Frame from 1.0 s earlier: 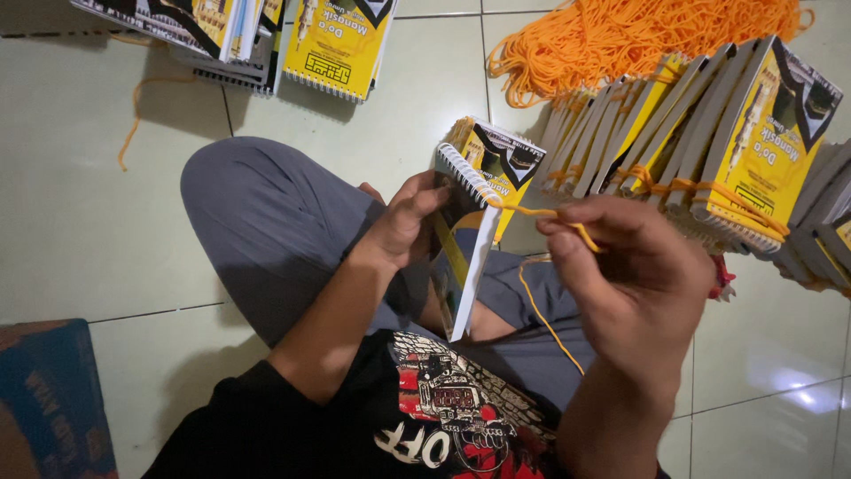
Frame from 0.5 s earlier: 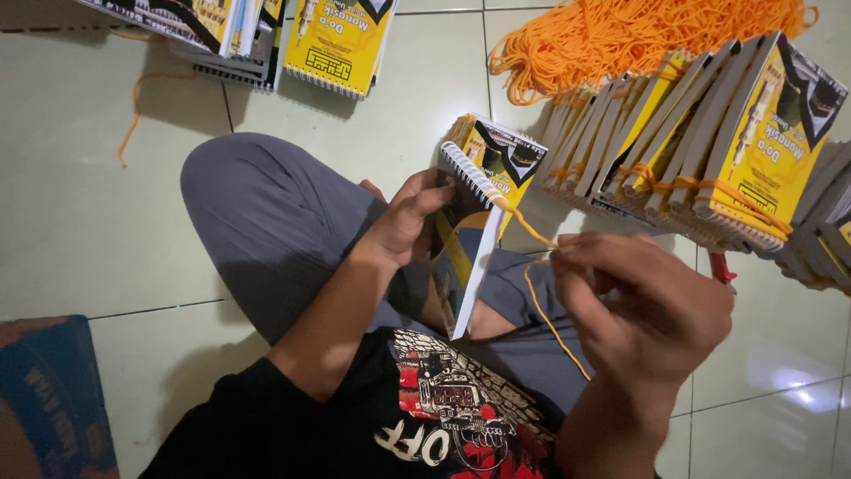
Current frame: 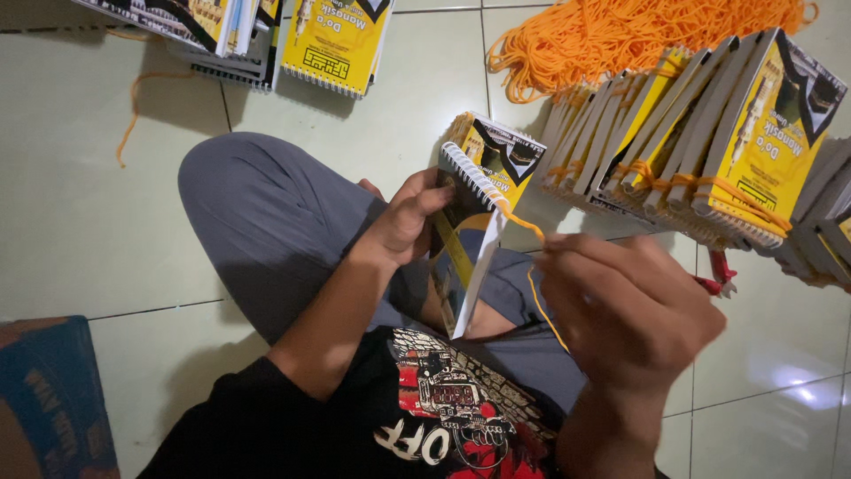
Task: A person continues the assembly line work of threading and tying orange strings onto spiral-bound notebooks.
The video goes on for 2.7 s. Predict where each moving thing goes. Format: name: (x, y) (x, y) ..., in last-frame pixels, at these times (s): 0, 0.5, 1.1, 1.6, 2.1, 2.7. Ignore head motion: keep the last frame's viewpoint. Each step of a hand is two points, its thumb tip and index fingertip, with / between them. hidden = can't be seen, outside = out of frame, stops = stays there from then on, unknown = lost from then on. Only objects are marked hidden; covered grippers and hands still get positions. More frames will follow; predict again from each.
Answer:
orange string: (541, 238) (504, 196) (533, 228) (534, 223) (551, 235) (567, 250)
left hand: (454, 198)/(475, 181) (458, 201)/(478, 178) (462, 205)/(479, 179) (460, 195)/(476, 177) (470, 203)/(485, 179) (471, 206)/(487, 182)
right hand: (552, 250)/(550, 277) (522, 227)/(506, 216) (536, 241)/(551, 243) (551, 237)/(547, 206) (545, 243)/(557, 233) (571, 260)/(581, 254)

